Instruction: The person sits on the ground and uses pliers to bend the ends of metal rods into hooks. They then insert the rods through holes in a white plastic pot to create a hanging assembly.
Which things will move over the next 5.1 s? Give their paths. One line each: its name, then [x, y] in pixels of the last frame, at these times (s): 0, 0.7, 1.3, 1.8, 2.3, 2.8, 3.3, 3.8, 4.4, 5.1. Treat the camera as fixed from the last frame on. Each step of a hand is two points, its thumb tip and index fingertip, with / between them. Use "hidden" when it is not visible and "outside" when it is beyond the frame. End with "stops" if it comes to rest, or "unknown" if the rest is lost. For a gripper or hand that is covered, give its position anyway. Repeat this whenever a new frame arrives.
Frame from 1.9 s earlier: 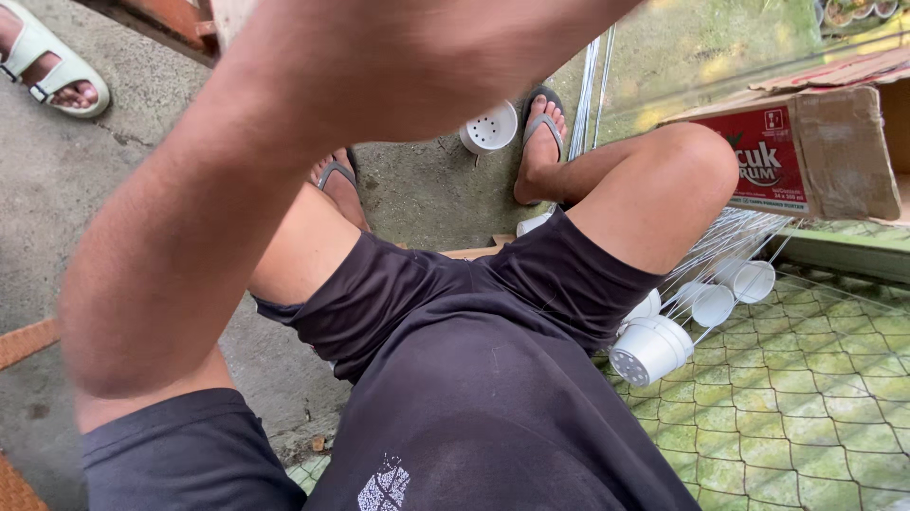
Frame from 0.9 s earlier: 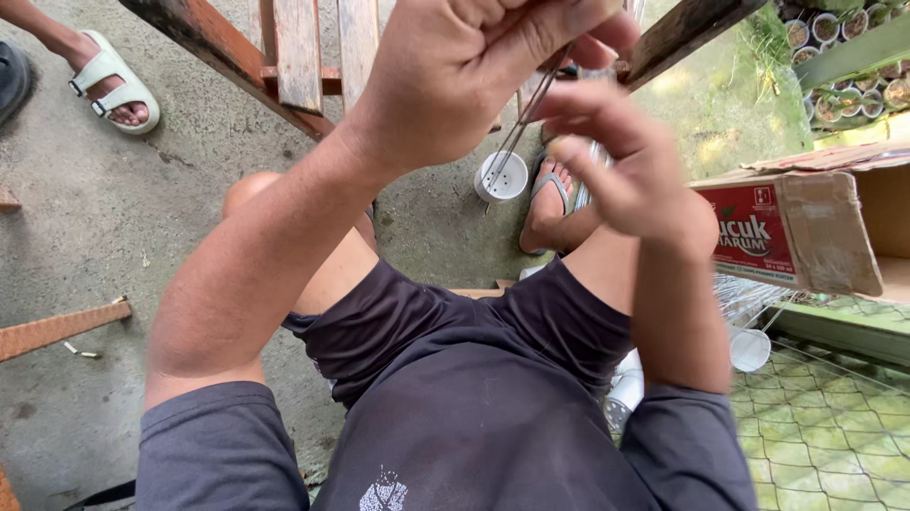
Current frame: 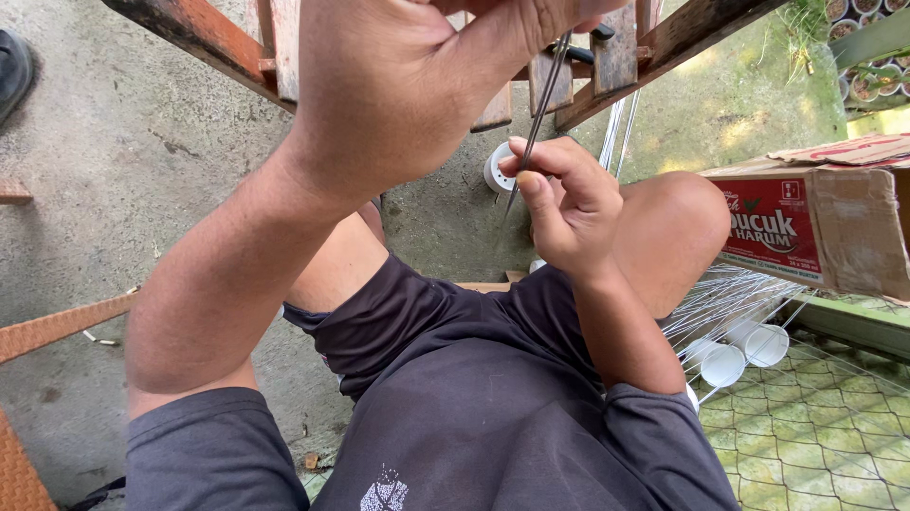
three-pronged metal wire hanger: [547, 92] [537, 106] [525, 114] [499, 101] [484, 107] [506, 92] [483, 91] [447, 107] [416, 89] [469, 125]
left hand: [558, 12]/outside [533, 55]/[566, 24] [552, 65]/[556, 13] [492, 35]/outside [520, 28]/[505, 24] [557, 71]/[520, 60] [530, 71]/[503, 53] [470, 38]/[466, 24] [423, 33]/[439, 11] [474, 79]/[470, 43]
right hand: [519, 169]/[518, 142] [512, 164]/[513, 144] [505, 156]/[515, 140] [497, 148]/[507, 141] [484, 158]/[485, 134] [469, 154]/[489, 137] [459, 141]/[477, 135] [448, 130]/[461, 125] [451, 135]/[467, 125] [463, 148]/[473, 145]

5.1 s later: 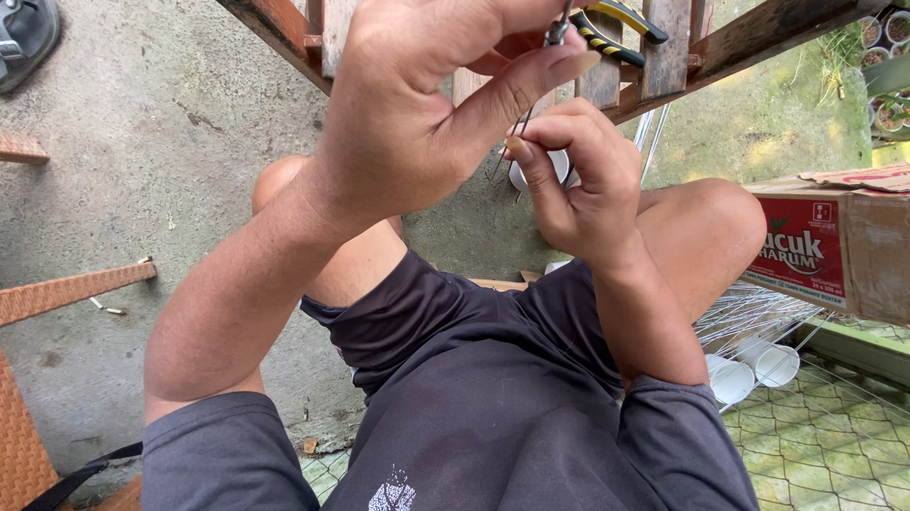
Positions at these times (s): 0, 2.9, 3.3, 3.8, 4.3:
three-pronged metal wire hanger: [529, 114] outside outside outside outside
right hand: [511, 139]/[523, 136] [535, 163]/[523, 148] [558, 62]/[542, 44] outside outside

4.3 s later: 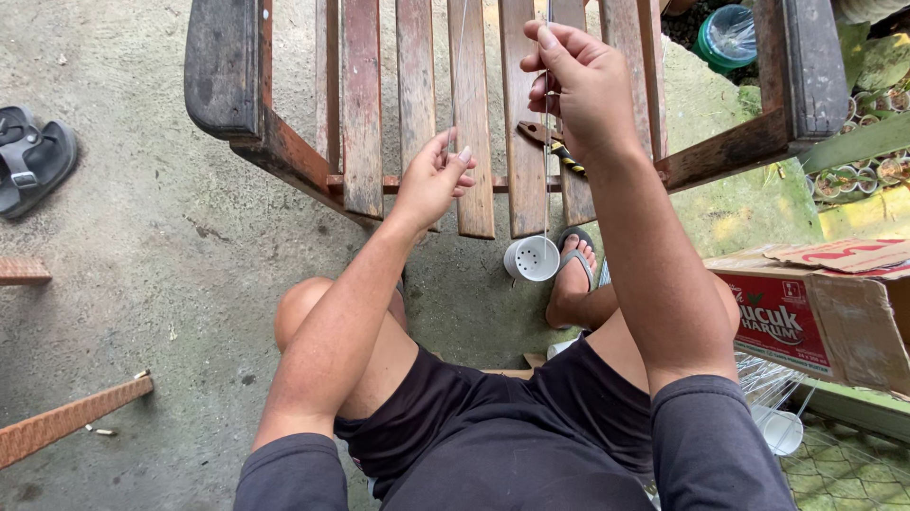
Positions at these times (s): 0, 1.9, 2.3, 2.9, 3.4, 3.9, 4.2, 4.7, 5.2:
three-pronged metal wire hanger: [526, 35] hidden [535, 163] [512, 157] [512, 117] [521, 239] [536, 258] [560, 278] [563, 278]
rusty pliers with yellow and black handles: [555, 143] [555, 143] [556, 147] [559, 152] [630, 124] [707, 259] [670, 308] [639, 344] [641, 348]
left hand: [474, 141]/[459, 114] [474, 183]/[448, 143] [521, 218]/[540, 200] [511, 263]/[529, 247] [508, 260]/[525, 244] [519, 268]/[538, 259] [537, 291]/[551, 292] [554, 306]/[566, 310] [558, 307]/[572, 311]

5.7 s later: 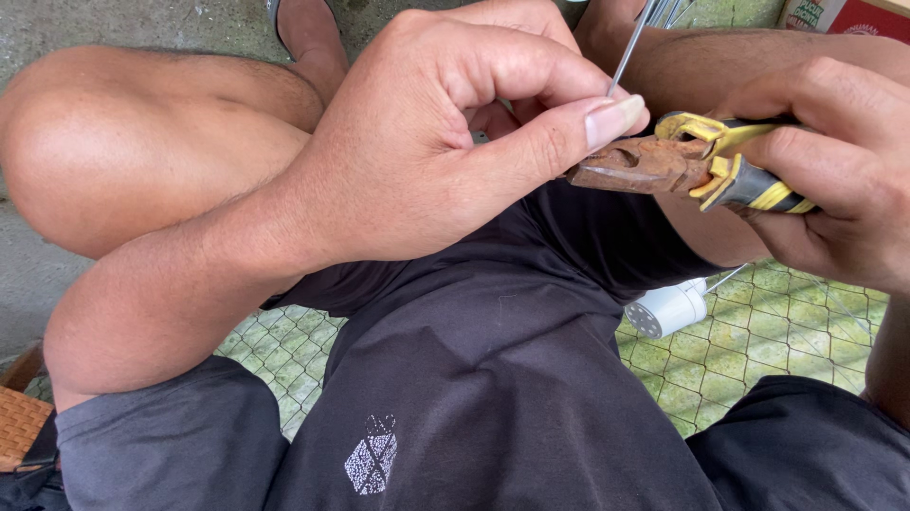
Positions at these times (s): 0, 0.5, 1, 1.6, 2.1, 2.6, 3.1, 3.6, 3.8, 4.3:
three-pronged metal wire hanger: [631, 40] [632, 41] [634, 39] [599, 22] [606, 16] [603, 11] [595, 16] [571, 27] [565, 23] [579, 32]
rusty pliers with yellow and black handles: [697, 165] [696, 165] [692, 164] [669, 147] [659, 128] [681, 113] [672, 93] [637, 179] [636, 168] [629, 173]
left hand: [607, 122]/[619, 130] [607, 123]/[618, 136] [596, 126]/[613, 137] [591, 89]/[595, 106] [582, 89]/[586, 111] [577, 87]/[583, 105] [579, 92]/[585, 104] [540, 105]/[558, 100] [541, 119]/[551, 111] [548, 139]/[561, 124]
right hand: [696, 193]/[721, 155] [687, 192]/[705, 152] [694, 193]/[718, 152] [675, 158]/[685, 91] [684, 125]/[725, 65] [709, 95]/[775, 43] [701, 91]/[739, 63] [685, 217]/[660, 230] [681, 204]/[660, 216] [682, 204]/[654, 212]

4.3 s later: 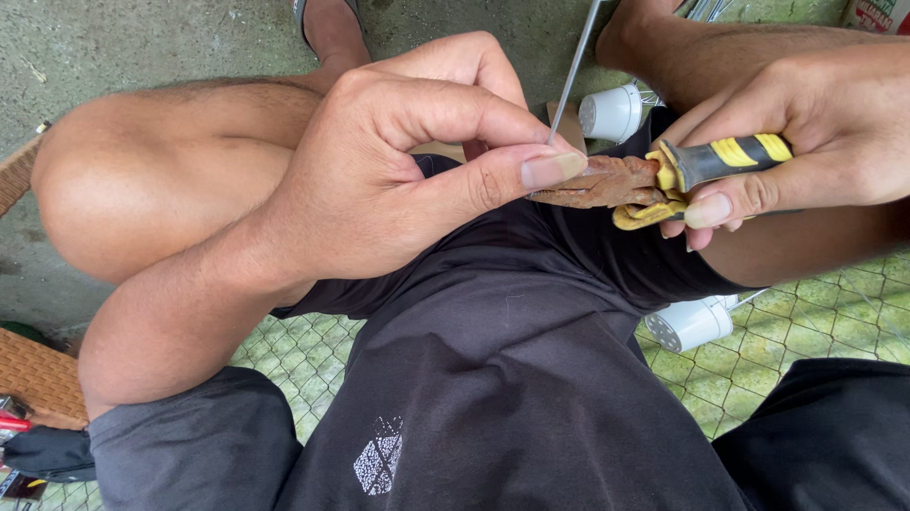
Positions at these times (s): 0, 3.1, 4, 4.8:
three-pronged metal wire hanger: [577, 60] outside hidden outside
left hand: [544, 167]/[560, 151] [547, 12]/[557, 9] outside outside

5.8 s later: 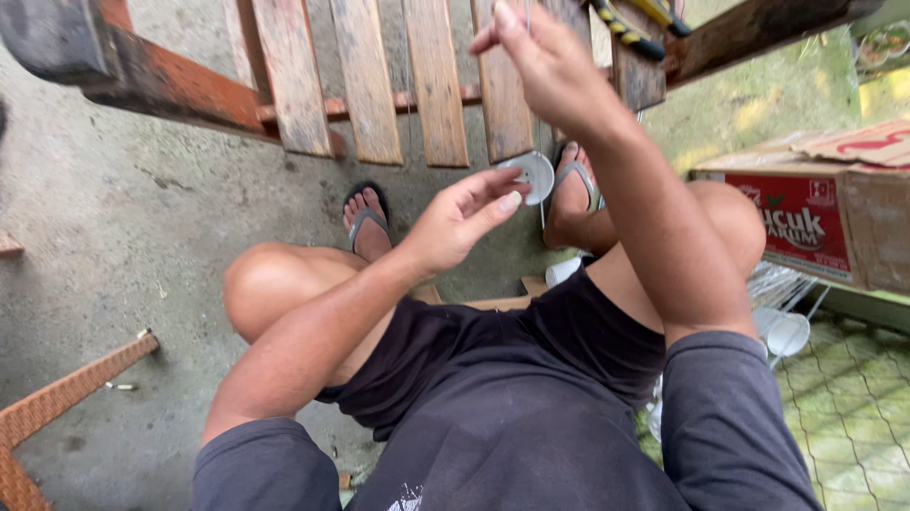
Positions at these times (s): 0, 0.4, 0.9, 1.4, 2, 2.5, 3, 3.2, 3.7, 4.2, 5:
three-pronged metal wire hanger: [528, 28] outside [502, 87] [528, 202] [546, 214] [552, 214] [560, 216] [559, 216] [547, 214] stops
rusty pliers with yellow and black handles: [628, 14] [628, 14] hidden hidden [676, 290] [668, 299] [674, 306] [672, 305] [651, 299] stops
left hand: [516, 194]/[531, 165] [533, 181]/[552, 174] [515, 206]/[534, 201] [526, 236]/[544, 230] [544, 249]/[552, 251] [551, 254]/[558, 255] [560, 256]/[567, 255] [559, 257]/[566, 253] [546, 254]/[552, 252] stops
right hand: outside/[444, 29] outside/[423, 36] unknown

